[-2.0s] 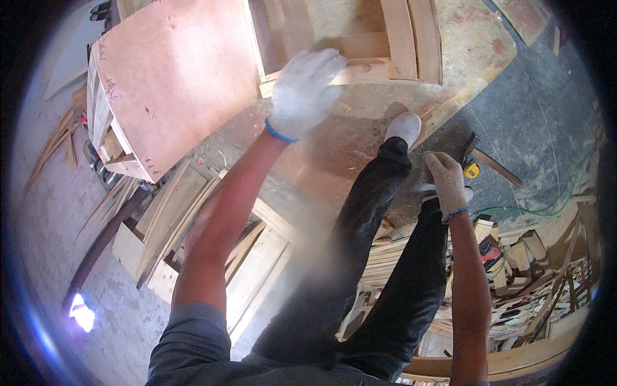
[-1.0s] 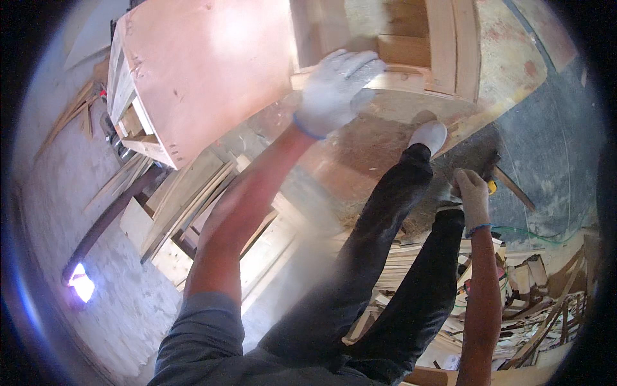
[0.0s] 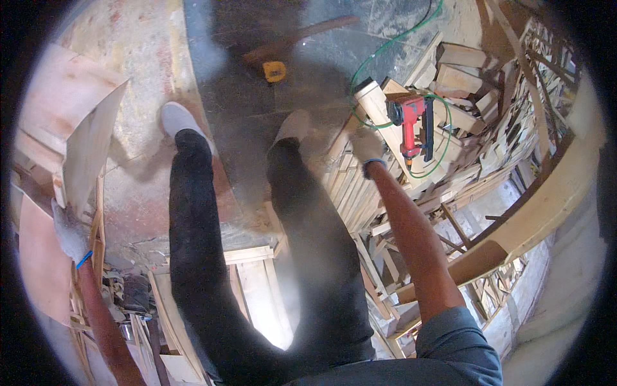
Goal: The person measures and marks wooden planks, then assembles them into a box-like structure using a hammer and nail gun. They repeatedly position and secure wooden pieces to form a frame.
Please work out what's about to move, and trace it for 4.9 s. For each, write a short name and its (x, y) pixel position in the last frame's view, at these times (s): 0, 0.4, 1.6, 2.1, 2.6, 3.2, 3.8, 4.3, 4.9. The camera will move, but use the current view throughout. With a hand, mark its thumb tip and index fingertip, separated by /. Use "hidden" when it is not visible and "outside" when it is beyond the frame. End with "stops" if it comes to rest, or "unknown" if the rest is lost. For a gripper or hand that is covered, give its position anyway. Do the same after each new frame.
red pneumatic nail gun: (413, 124) (413, 116) (85, 216) (58, 209) (68, 224) (59, 242) (56, 235) (59, 254) (66, 266)
left hand: (68, 207)/(57, 201) (60, 210)/(53, 203) (69, 190)/(57, 185) (73, 183)/(58, 176) (85, 222)/(67, 221) (90, 220)/(75, 219) (82, 209)/(66, 210) (131, 240)/(121, 231) (202, 234)/(204, 226)
right hand: (349, 132)/(356, 131) (404, 130)/(411, 132) (114, 240)/(118, 225) (81, 236)/(82, 228) (92, 251)/(93, 238) (78, 269)/(73, 246) (74, 255)/(75, 250) (76, 269)/(79, 265) (82, 276)/(80, 269)

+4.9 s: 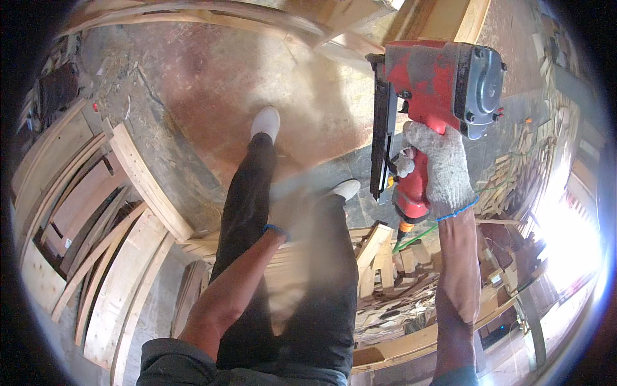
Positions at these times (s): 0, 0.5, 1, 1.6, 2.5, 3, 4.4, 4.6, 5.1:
red pneumatic nail gun: (427, 113) (402, 102) (376, 159) (379, 155) hidden hidden hidden hidden hidden
right hand: (408, 129)/(409, 125) (379, 126)/(380, 124) (373, 172)/(377, 175) (390, 176)/(395, 168) outside outside unknown

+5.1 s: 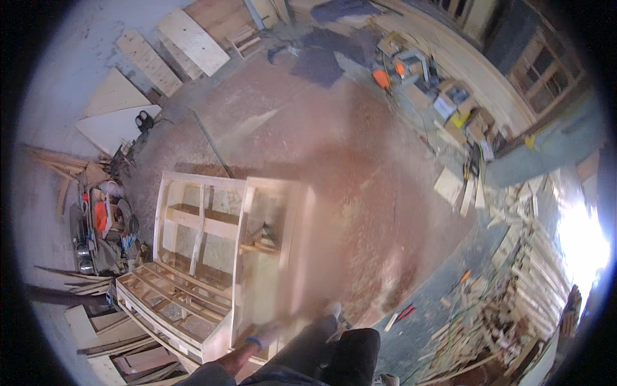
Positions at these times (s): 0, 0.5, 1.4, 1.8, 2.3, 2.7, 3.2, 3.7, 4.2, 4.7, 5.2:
small slatted wooden frame with plywood end panel: (245, 41) (245, 41) (245, 41) (245, 41) (245, 41) (245, 41) (243, 43) (218, 45) (221, 72) (252, 152) (267, 316)
left hand: (281, 328)/(280, 327) (303, 268)/(302, 270) (270, 113)/(274, 117) (305, 104)/(306, 112) (266, 73)/(271, 78) (279, 37)/(286, 39) (286, 25)/(293, 26) (319, 46)/(324, 50) (314, 74)/(316, 77) (378, 88)/(377, 85) (432, 168)/(427, 168)
right hand: (376, 364)/(376, 367) (431, 232)/(429, 235) (379, 84)/(379, 85) (313, 26)/(314, 28) (264, 33)/(266, 33) (245, 41)/(248, 39) (242, 45)/(246, 43) (220, 43)/(224, 42) (218, 61)/(217, 60) (261, 128)/(252, 130) (289, 297)/(277, 291)

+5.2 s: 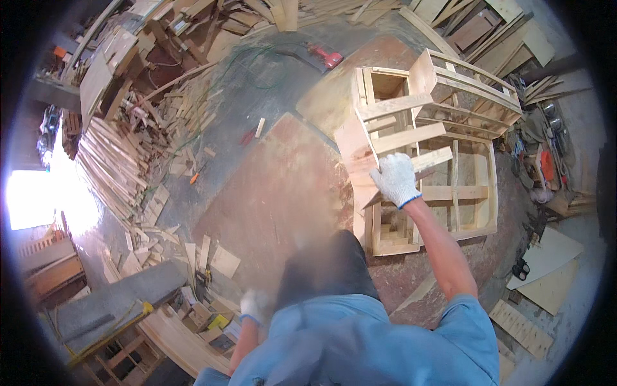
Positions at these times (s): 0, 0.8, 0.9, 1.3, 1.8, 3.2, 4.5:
small slatted wooden frame with plywood end panel: (390, 148) (398, 66) (399, 68) (398, 70) (394, 92) (414, 119) (410, 101)
left hand: (255, 290)/(260, 289) (268, 101)/(270, 107) (274, 92)/(276, 98) (304, 77)/(304, 83) (352, 65)/(354, 66) (374, 75)/(379, 80) (395, 82)/(401, 82)
right hand: (375, 171)/(385, 173) (375, 74)/(381, 78) (375, 77)/(381, 82) (375, 74)/(383, 74) (395, 101)/(395, 106) (371, 159)/(376, 167) (384, 120)/(392, 133)

